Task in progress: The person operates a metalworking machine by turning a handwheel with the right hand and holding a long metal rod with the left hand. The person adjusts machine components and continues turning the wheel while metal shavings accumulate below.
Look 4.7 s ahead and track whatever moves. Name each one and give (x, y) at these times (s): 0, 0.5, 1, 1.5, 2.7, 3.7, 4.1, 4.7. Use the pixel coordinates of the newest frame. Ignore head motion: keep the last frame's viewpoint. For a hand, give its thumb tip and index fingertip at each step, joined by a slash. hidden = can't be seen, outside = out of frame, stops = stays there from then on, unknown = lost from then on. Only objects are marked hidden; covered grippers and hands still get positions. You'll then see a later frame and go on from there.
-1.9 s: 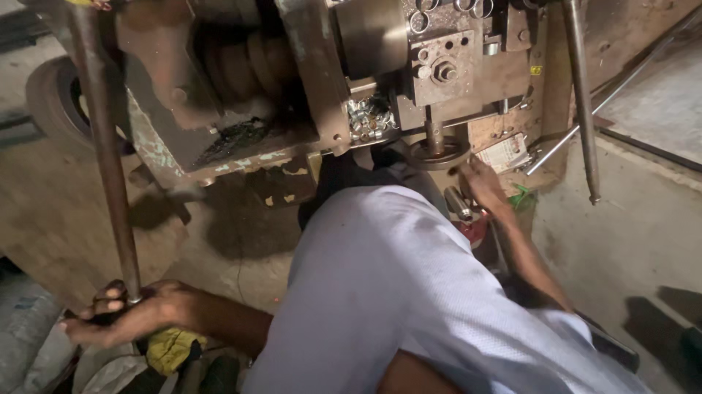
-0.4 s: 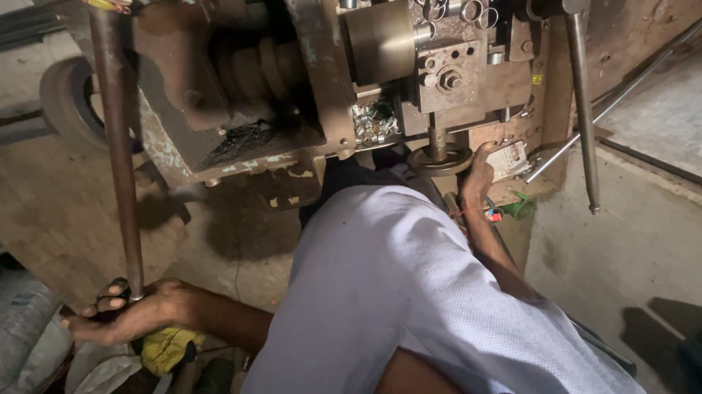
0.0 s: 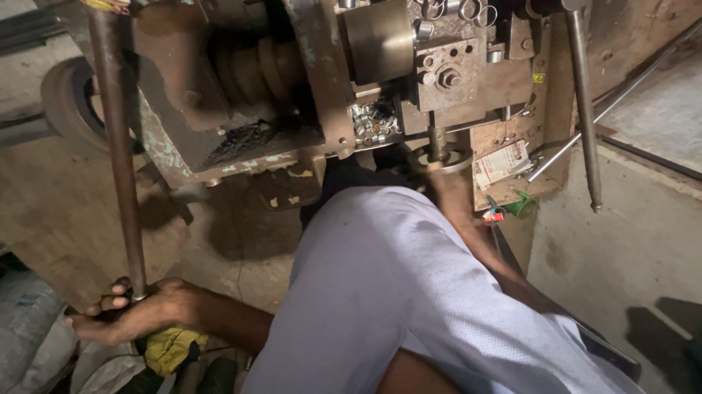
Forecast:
long dark metal lever rod: (120, 153) (124, 152) (140, 161) (129, 165) (143, 161) (156, 156) (151, 159) (148, 163)
metal handwheel: (440, 159) (442, 160) (445, 163) (446, 163) (451, 172) stops
left hand: (72, 327)/(92, 305) (75, 325)/(100, 309) (102, 339)/(100, 308) (81, 336)/(96, 315) (84, 329)/(113, 311) (135, 307)/(103, 311) (111, 322)/(105, 320) (85, 330)/(115, 315)
right hand: (435, 170)/(430, 171) (422, 188)/(421, 188) (407, 175)/(411, 168) (435, 185)/(431, 193) (499, 159)/(475, 184) (445, 183)/(444, 179) (424, 177)/(420, 169) (429, 186)/(425, 192)

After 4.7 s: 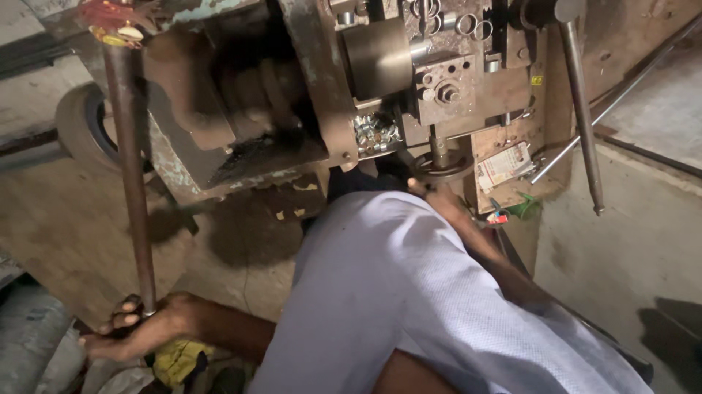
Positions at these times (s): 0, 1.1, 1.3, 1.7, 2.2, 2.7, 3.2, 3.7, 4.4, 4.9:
left hand: (80, 347)/(109, 330) (90, 348)/(105, 324) (88, 344)/(108, 322) (78, 340)/(106, 321) (158, 312)/(96, 337) (82, 348)/(118, 328) (82, 345)/(113, 328) (102, 358)/(87, 324) (145, 306)/(107, 330) (83, 349)/(109, 329)
right hand: (419, 181)/(416, 187) (493, 150)/(470, 177) (416, 181)/(420, 171) (435, 198)/(427, 203) (416, 175)/(414, 172) (419, 181)/(418, 181) (486, 146)/(463, 170) (419, 170)/(418, 179) (441, 167)/(441, 159) (445, 173)/(441, 182)

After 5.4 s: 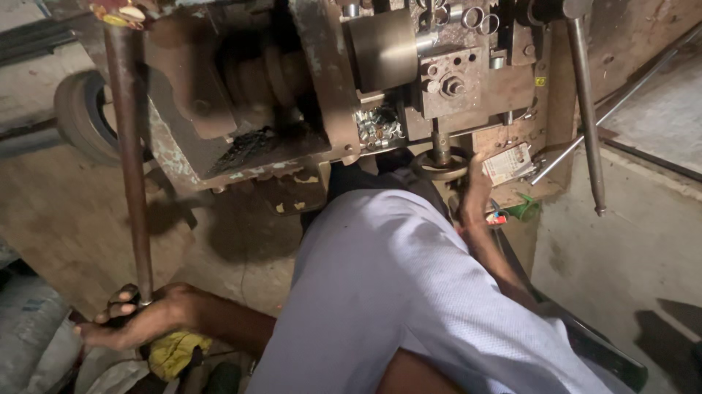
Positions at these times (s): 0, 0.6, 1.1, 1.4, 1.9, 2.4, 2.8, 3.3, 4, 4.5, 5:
long dark metal lever rod: (132, 164) (135, 159) (131, 158) (139, 156) (135, 156) (128, 159) (131, 156) (134, 151) (143, 146) (125, 156) (126, 155)
left hand: (78, 334)/(107, 314) (87, 335)/(112, 310) (83, 329)/(106, 311) (127, 295)/(92, 319) (85, 329)/(107, 306) (76, 333)/(107, 313) (81, 337)/(113, 310) (78, 323)/(106, 305) (147, 288)/(107, 307) (72, 330)/(102, 311) (72, 330)/(107, 308)
right hand: (476, 159)/(455, 178) (473, 160)/(453, 178) (445, 187)/(439, 180) (438, 171)/(427, 163) (457, 178)/(449, 178) (475, 152)/(453, 168) (492, 138)/(469, 165) (419, 168)/(430, 167) (429, 167)/(427, 163) (415, 174)/(416, 175) (488, 144)/(461, 159)

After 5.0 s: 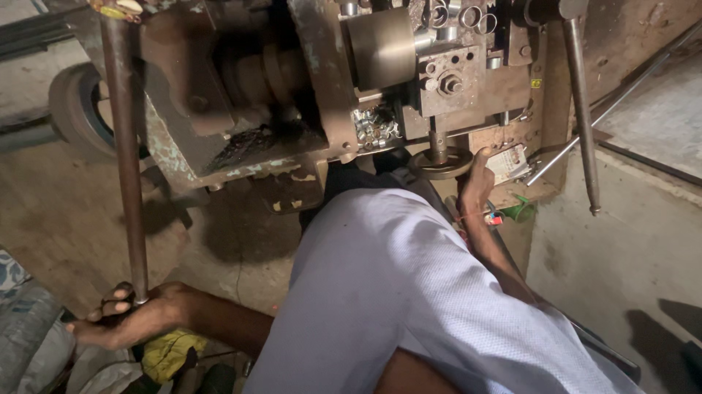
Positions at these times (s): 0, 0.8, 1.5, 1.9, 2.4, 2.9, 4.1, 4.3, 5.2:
long dark metal lever rod: (128, 160) (143, 158) (135, 164) (127, 163) (130, 161) (141, 153) stops
left hand: (72, 335)/(107, 312) (81, 331)/(114, 309) (81, 345)/(97, 307) (72, 333)/(104, 316) (74, 334)/(108, 315) (76, 326)/(115, 308) (95, 339)/(121, 309) (91, 338)/(112, 306) (84, 323)/(110, 304)
right hand: (486, 151)/(460, 166) (461, 177)/(457, 179) (418, 183)/(416, 188) (420, 181)/(418, 184) (488, 147)/(470, 173) (418, 177)/(425, 179) (415, 181)/(415, 192) (468, 180)/(462, 180) (494, 153)/(473, 180)

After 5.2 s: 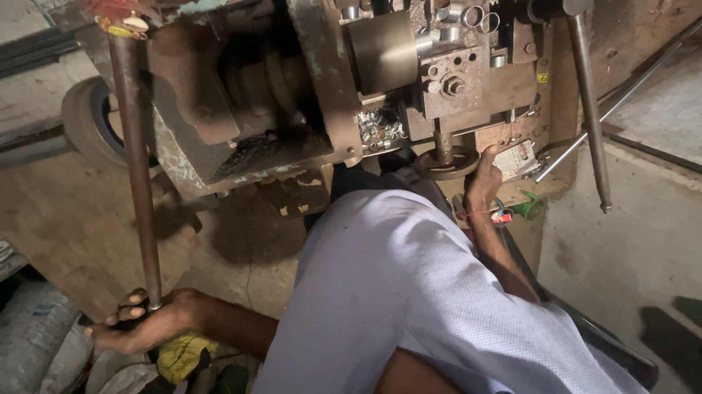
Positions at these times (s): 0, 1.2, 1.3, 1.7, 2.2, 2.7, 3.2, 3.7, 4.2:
long dark metal lever rod: (138, 171) (128, 164) (136, 159) (150, 167) (147, 167) (137, 175) (140, 171) (107, 157) (93, 154)
metal handwheel: (446, 163) (442, 159) (442, 161) (442, 162) (449, 160) (446, 160) (448, 155) (424, 153) (384, 145)
left hand: (91, 339)/(116, 318) (114, 320)/(105, 318) (129, 296)/(88, 325) (128, 337)/(139, 314) (127, 344)/(103, 319) (94, 342)/(123, 325) (102, 332)/(128, 318) (66, 326)/(87, 307) (95, 308)/(122, 293)
right hand: (493, 148)/(473, 175) (408, 185)/(413, 185) (429, 167)/(430, 172) (417, 164)/(418, 167) (415, 166)/(425, 168) (453, 167)/(452, 168) (420, 168)/(419, 175) (445, 158)/(438, 160) (399, 153)/(402, 140)

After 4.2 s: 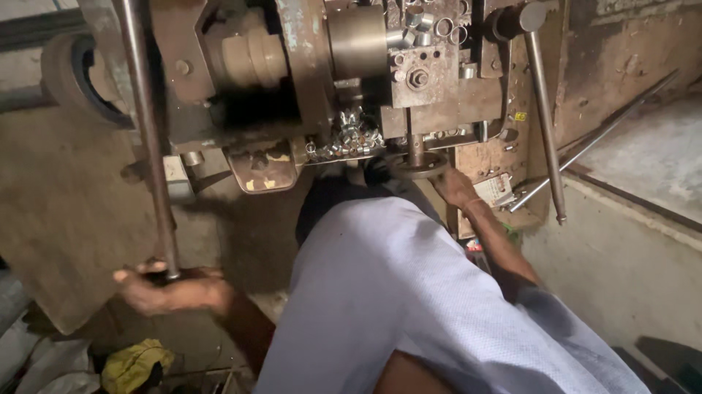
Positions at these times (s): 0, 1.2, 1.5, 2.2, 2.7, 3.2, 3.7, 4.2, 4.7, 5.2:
long dark metal lever rod: (149, 134) (166, 117) (165, 115) (165, 120) (157, 119) (153, 127) (152, 127) (154, 138) (164, 138) (158, 149)
steel lever with round hub: (546, 121) (629, 82) (615, 69) (564, 91) stops
left hand: (118, 286)/(145, 276) (171, 207)/(181, 217) (178, 209)/(188, 220) (181, 212)/(184, 217) (173, 208)/(180, 216) (171, 210)/(181, 220) (167, 213)/(180, 220) (169, 218)/(177, 225) (177, 215)/(184, 223) (176, 227)/(185, 228)
right hand: (429, 176)/(432, 165) (626, 81)/(638, 95) (610, 71)/(625, 57) outside outside (455, 18)/outside outside (398, 8)/outside outside outside

